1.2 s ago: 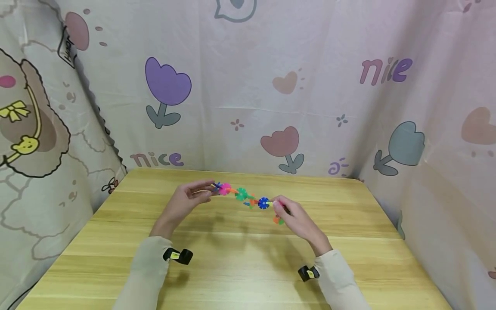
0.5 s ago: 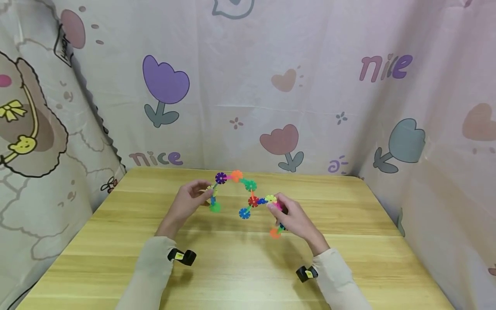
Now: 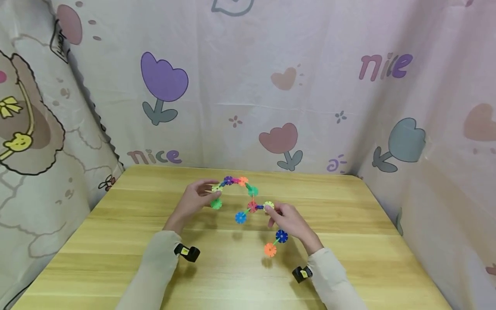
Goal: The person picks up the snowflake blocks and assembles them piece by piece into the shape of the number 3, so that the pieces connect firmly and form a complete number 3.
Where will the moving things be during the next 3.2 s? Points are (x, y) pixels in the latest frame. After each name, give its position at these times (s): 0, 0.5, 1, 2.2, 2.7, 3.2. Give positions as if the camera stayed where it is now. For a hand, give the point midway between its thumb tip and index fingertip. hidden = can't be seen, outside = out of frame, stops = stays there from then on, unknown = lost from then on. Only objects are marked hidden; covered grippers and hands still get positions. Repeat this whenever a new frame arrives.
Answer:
colorful snowflake block number 3: (253, 207) (258, 216) (256, 219) (257, 219) (259, 215) (260, 215)
left hand: (213, 189) (229, 191) (230, 194) (231, 196) (233, 195) (224, 195)
right hand: (262, 216) (261, 227) (259, 229) (258, 231) (260, 227) (261, 227)

